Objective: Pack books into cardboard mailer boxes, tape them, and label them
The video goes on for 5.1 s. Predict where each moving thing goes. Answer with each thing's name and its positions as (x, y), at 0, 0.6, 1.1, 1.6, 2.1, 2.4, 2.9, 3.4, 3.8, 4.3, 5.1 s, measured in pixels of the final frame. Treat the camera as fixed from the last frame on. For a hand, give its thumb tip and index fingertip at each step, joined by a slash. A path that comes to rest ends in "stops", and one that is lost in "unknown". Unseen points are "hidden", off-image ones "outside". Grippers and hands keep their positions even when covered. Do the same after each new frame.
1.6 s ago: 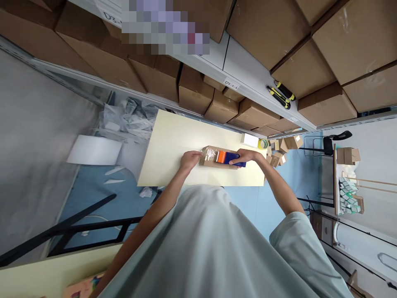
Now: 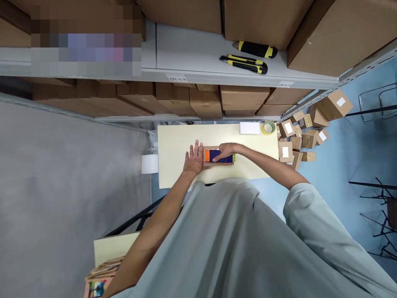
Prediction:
orange and blue tape dispenser: (219, 156) (250, 152) (249, 153) (257, 146) (225, 111) (181, 47) (173, 47) (178, 46) stops
left hand: (212, 164)/(202, 144) (211, 165)/(199, 144) (213, 166)/(199, 144) (213, 166)/(200, 145) (207, 167)/(201, 145) (207, 168)/(201, 145) (207, 169)/(201, 144) (209, 166)/(201, 145) (215, 166)/(199, 144) (205, 153)/(199, 149) (214, 168)/(210, 154)
right hand: (212, 165)/(220, 159) (246, 160)/(255, 160) (243, 160)/(253, 159) (247, 159)/(250, 155) (218, 117)/(230, 115) (171, 56)/(190, 49) (171, 55)/(183, 34) (214, 167)/(215, 154) (226, 160)/(234, 148) (232, 153)/(234, 149) (223, 166)/(221, 154)

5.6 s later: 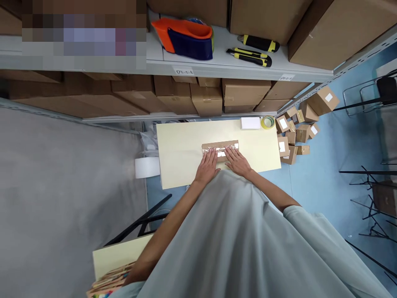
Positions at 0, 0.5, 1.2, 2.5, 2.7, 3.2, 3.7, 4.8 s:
left hand: (220, 167)/(217, 150) (214, 160)/(201, 147) (207, 162)/(207, 156) (211, 156)/(208, 160) (211, 159)/(210, 158) (227, 164)/(227, 151) (209, 147)/(203, 142) (209, 164)/(210, 158)
right hand: (224, 163)/(223, 150) (228, 156)/(238, 142) (236, 159)/(236, 156) (244, 152)/(243, 152) (243, 154)/(241, 152) (231, 161)/(226, 152) (240, 143)/(241, 139) (240, 161)/(238, 156)

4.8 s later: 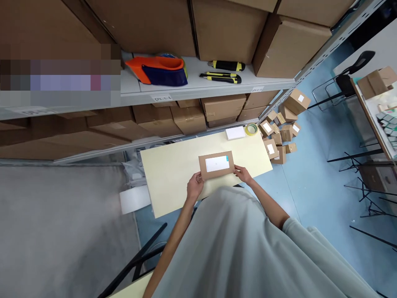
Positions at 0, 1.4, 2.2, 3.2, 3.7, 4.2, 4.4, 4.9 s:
taped cardboard mailer box: (216, 165) (275, 151) hidden hidden hidden hidden hidden hidden
left hand: (203, 180)/(202, 173) (263, 154)/(262, 149) (273, 156)/(268, 159) outside outside outside outside outside
right hand: (233, 170)/(230, 166) (287, 163)/(283, 160) (283, 151)/(278, 151) outside/(195, 288) outside outside outside outside

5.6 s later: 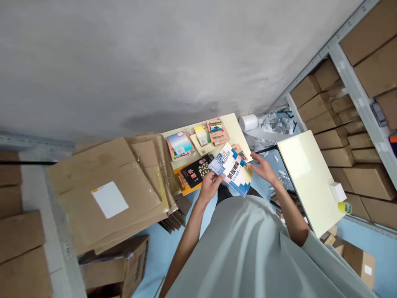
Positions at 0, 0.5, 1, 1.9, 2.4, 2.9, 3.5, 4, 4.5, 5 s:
blue and white textbook: (231, 169) (284, 171) (311, 176) (314, 155) (322, 156) (324, 166) (325, 165) (335, 172) (331, 172) (330, 173)
left hand: (225, 173)/(224, 171) (302, 166)/(291, 166) (326, 172)/(318, 166) (332, 150)/(322, 150) (332, 160)/(333, 159) (343, 157)/(329, 158) (346, 168)/(338, 166) (351, 163)/(345, 158) (348, 166)/(337, 163) (346, 167)/(336, 165)
right hand: (247, 165)/(248, 154) (311, 179)/(301, 173) (334, 188)/(325, 186) (332, 163)/(327, 166) (345, 156)/(334, 156) (353, 170)/(340, 167) (348, 173)/(340, 170) (365, 181)/(352, 175) (360, 181)/(347, 176) (360, 183)/(347, 178)

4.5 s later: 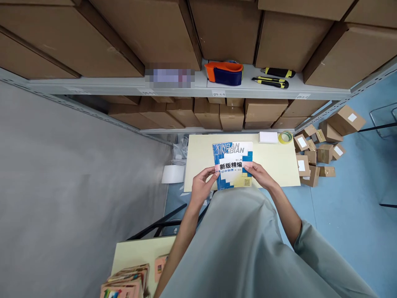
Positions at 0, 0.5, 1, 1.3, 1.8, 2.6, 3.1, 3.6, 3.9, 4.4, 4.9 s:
blue and white textbook: (233, 166) (236, 166) (238, 175) (240, 177) (233, 168) (231, 170) (247, 166) (241, 161) (237, 160) (237, 157) (230, 158)
left hand: (220, 172)/(218, 169) (222, 172)/(221, 168) (223, 172)/(224, 170) (219, 174)/(223, 174) (219, 172)/(218, 169) (222, 172)/(220, 170) (235, 172)/(229, 163) (232, 174)/(231, 173) (225, 166)/(224, 169) (225, 164)/(224, 169) (220, 164)/(218, 170)
right hand: (245, 167)/(239, 166) (247, 168)/(242, 166) (250, 174)/(245, 168) (250, 175)/(244, 172) (246, 171)/(242, 167) (242, 166)/(240, 164) unknown

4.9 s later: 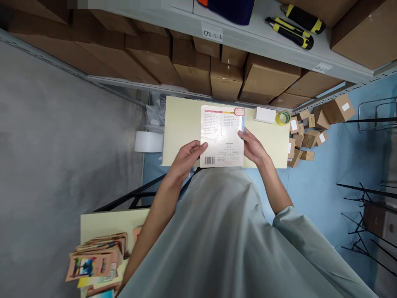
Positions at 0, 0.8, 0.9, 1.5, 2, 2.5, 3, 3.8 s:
blue and white textbook: (222, 137) (171, 123) (169, 121) (169, 110) (150, 99) (143, 101) (137, 102) (165, 110)
left hand: (209, 143)/(206, 150) (185, 144)/(185, 135) (173, 138)/(171, 131) (167, 125)/(168, 122) (156, 112)/(166, 114) (144, 116)/(159, 118) (142, 116)/(155, 116) (180, 132)/(183, 123)
right hand: (236, 130)/(230, 124) (186, 127)/(187, 127) (184, 122)/(186, 123) (178, 111)/(181, 112) (162, 121)/(160, 116) (158, 116)/(155, 114) (154, 117)/(156, 114) (182, 119)/(182, 120)

